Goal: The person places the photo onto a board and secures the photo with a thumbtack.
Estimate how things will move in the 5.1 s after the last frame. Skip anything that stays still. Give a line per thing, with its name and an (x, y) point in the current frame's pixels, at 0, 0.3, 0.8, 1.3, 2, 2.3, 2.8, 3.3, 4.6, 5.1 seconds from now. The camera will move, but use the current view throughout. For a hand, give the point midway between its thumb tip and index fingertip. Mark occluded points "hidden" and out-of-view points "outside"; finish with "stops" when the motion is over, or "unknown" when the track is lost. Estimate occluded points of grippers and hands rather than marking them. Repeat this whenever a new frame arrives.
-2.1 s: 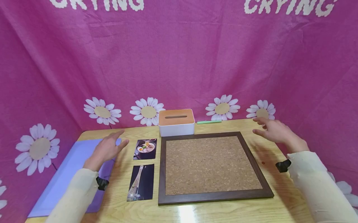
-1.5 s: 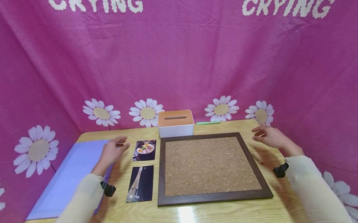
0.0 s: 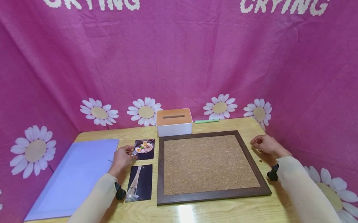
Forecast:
ramen bowl photo: (143, 149) (143, 150) (143, 149) (144, 147) (157, 150) (168, 155) (179, 161) (181, 165) stops
green thumbtack: (252, 147) (252, 146) (252, 145) (248, 141) (229, 136) (220, 135) (208, 137) (198, 142) (182, 154) (182, 154)
left hand: (139, 151) (139, 152) (138, 150) (139, 147) (151, 150) (161, 155) (173, 161) (176, 165) stops
right hand: (251, 144) (251, 145) (252, 143) (247, 139) (229, 135) (221, 134) (210, 137) (200, 143) (184, 153) (184, 152)

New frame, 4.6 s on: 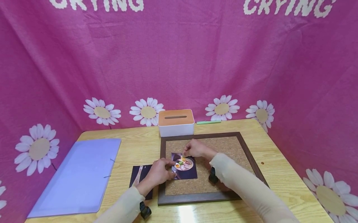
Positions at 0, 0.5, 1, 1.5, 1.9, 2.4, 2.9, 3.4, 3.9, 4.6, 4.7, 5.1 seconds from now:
Eiffel Tower photo: (139, 177) (139, 177) (139, 177) (139, 177) (139, 177) (139, 177) (139, 177) (139, 185) stops
left hand: (178, 167) (178, 167) (178, 167) (171, 163) (160, 159) (146, 163) (137, 175) (139, 180) stops
right hand: (186, 153) (186, 153) (187, 151) (197, 146) (207, 143) (222, 142) (238, 144) (249, 148) (256, 153) (259, 157) (259, 157) (263, 160)

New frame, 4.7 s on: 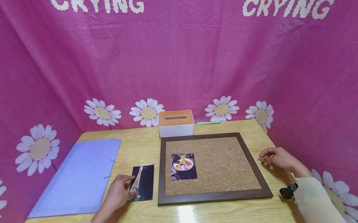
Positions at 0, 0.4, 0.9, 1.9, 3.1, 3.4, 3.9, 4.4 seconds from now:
Eiffel Tower photo: (142, 183) (141, 183) (141, 183) (142, 171) (179, 156) (189, 155) (202, 155) (210, 159)
red thumbtack: (262, 163) (263, 163) (263, 163) (263, 152) (244, 138) (238, 136) (230, 136) (225, 138)
left hand: (140, 182) (139, 182) (136, 181) (138, 169) (173, 153) (183, 152) (195, 152) (204, 156)
right hand: (259, 157) (263, 160) (262, 161) (261, 151) (244, 138) (238, 136) (230, 135) (227, 137)

